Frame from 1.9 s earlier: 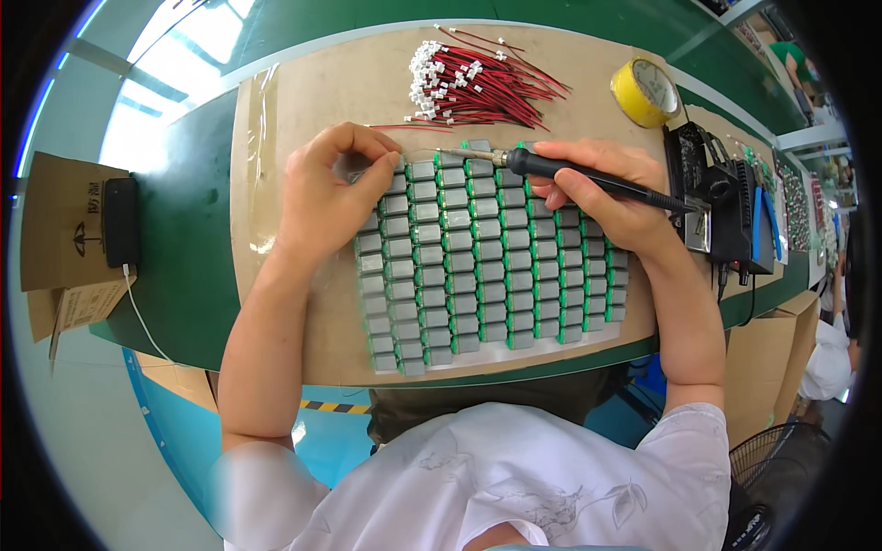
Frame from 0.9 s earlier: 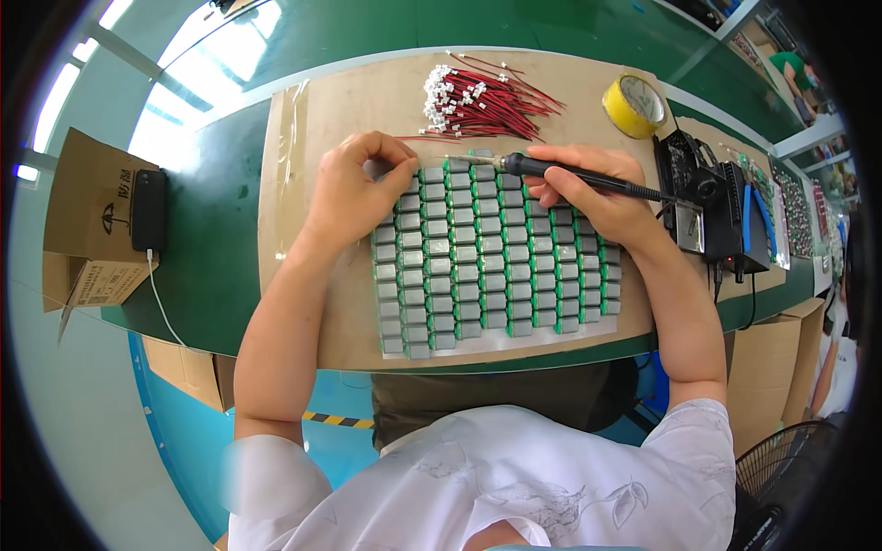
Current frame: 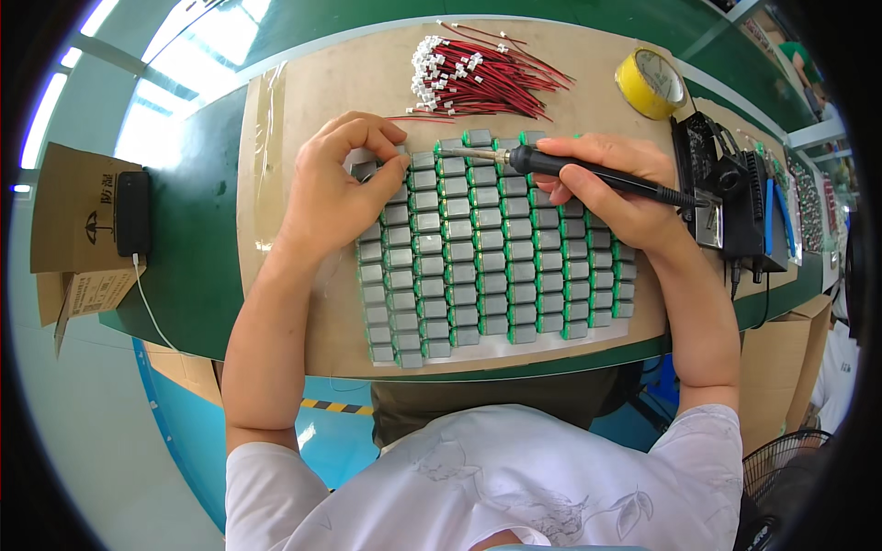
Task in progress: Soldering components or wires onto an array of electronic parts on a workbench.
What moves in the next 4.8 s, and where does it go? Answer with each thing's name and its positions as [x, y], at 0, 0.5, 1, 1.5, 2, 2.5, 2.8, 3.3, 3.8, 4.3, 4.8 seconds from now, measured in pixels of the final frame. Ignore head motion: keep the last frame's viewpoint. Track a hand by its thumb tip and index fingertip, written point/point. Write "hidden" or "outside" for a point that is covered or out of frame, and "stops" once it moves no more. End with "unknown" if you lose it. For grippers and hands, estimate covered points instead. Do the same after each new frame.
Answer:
thin solder wire: [411, 154] [410, 153] [413, 153] [415, 154] [415, 156] [418, 161] [421, 161] [423, 161] [382, 114] [407, 164] [411, 168]
left hand: [394, 161]/[386, 160] [393, 161]/[386, 158] [398, 162]/[389, 159] [399, 161]/[391, 160] [400, 163]/[391, 161] [400, 168]/[392, 165] [403, 169]/[395, 166] [409, 167]/[399, 161] [376, 120]/[368, 125] [392, 172]/[388, 171] [397, 180]/[393, 177]

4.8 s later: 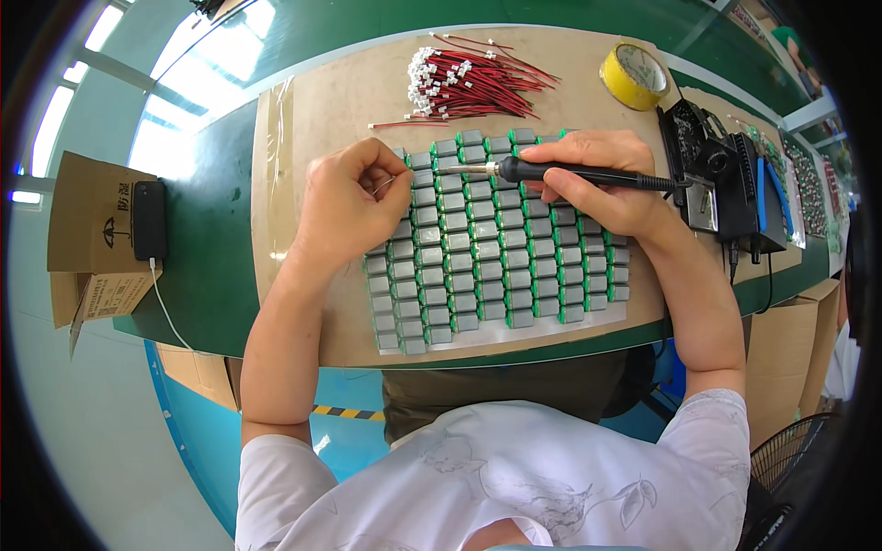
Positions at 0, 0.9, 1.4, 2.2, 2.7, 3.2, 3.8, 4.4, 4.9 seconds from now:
thin solder wire: [411, 169] [417, 171] [421, 171] [411, 171] [412, 174] [415, 175] [421, 176] [421, 177] [424, 185]
left hand: [398, 181]/[395, 178] [404, 183]/[400, 179] [407, 180]/[402, 176] [400, 180]/[393, 181] [402, 184]/[393, 185] [404, 184]/[397, 185] [409, 185]/[401, 185] [406, 186]/[400, 185] [411, 194]/[402, 194]

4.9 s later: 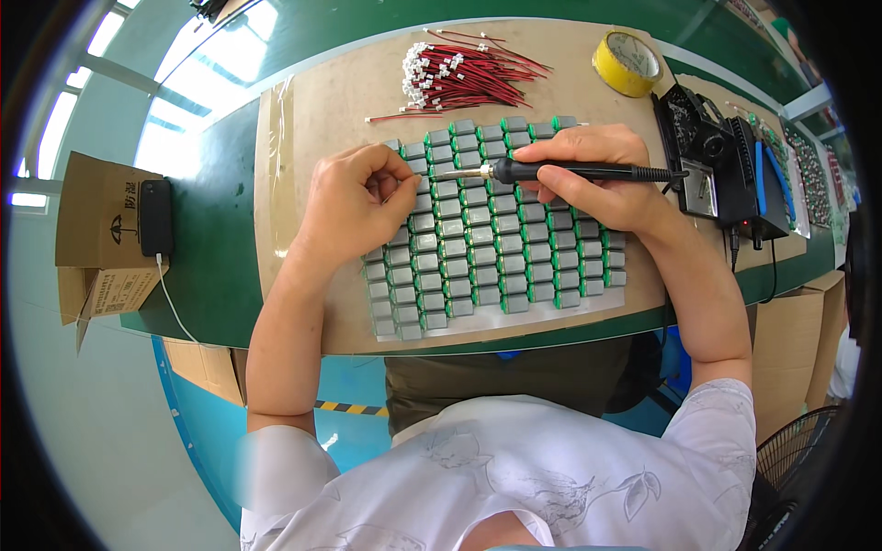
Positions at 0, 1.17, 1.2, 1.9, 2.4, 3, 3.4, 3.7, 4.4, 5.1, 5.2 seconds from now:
black soldering iron: hidden [553, 170] [553, 170] [565, 158] [562, 173] [552, 175] [551, 173] [552, 173] [555, 176] [556, 186] [557, 188]
thin solder wire: [420, 175] [427, 176] [427, 176] [394, 134] [407, 170] [411, 178] [411, 177] [413, 177] [412, 177] [419, 190] [420, 191]
left hand: [408, 184]/[399, 184] [413, 185]/[408, 182] [413, 185]/[408, 182] [386, 137]/[374, 151] [399, 179]/[392, 178] [399, 183]/[391, 179] [398, 180]/[391, 184] [399, 179]/[392, 180] [401, 183]/[393, 178] [404, 196]/[400, 193] [406, 198]/[402, 195]

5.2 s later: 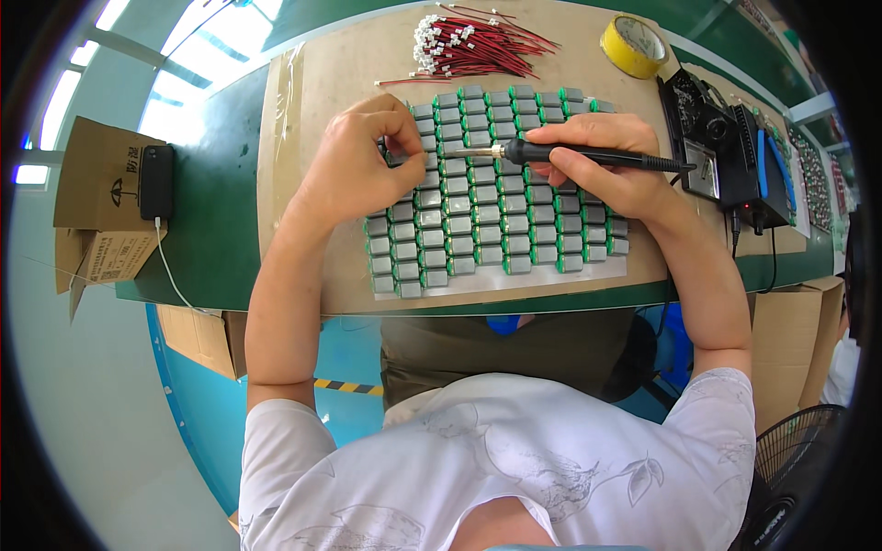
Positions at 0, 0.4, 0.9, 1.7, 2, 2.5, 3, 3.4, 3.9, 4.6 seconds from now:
black soldering iron: [562, 153] [562, 153] [562, 154] [566, 147] [584, 137] [566, 154] [565, 160] stops
thin solder wire: [426, 153] [429, 153] [432, 154] [385, 92] [384, 128] [410, 147] [415, 158] [415, 157] [420, 160] [423, 161]
left hand: [412, 159]/[408, 155] [413, 159]/[408, 155] [418, 159]/[412, 156] [379, 91]/[369, 103] [381, 130]/[375, 135] [396, 155]/[393, 153] [402, 165]/[398, 165] [404, 165]/[399, 165] [407, 166]/[402, 164] [409, 167]/[406, 164]
right hand: [561, 157]/[534, 137] [559, 156]/[532, 137] [558, 156]/[532, 137] [557, 152]/[534, 131] [581, 140]/[548, 117] [566, 155]/[538, 137] [565, 160]/[534, 142] [561, 163]/[533, 144] [564, 164]/[534, 143] [561, 171]/[533, 147]

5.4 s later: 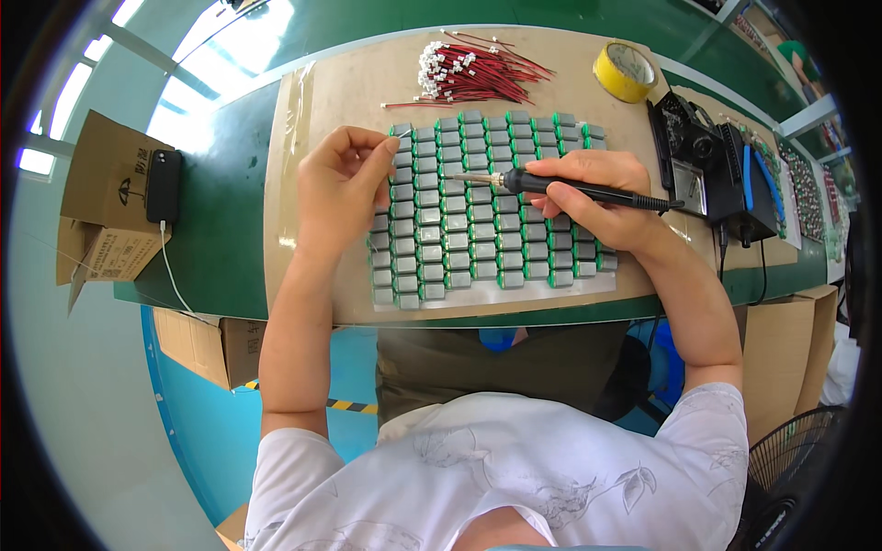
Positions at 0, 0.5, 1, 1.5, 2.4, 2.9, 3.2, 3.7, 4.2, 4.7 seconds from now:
thin solder wire: [398, 139] [424, 188] [425, 187] [428, 187] [434, 188] [421, 168] [409, 149] [424, 192] stops
left hand: [395, 153]/[390, 153] [411, 197]/[409, 192] [411, 194]/[408, 192] [413, 195]/[411, 191] [420, 195]/[418, 188] [412, 172]/[401, 171] [401, 159]/[392, 160] [411, 202]/[409, 195] stops

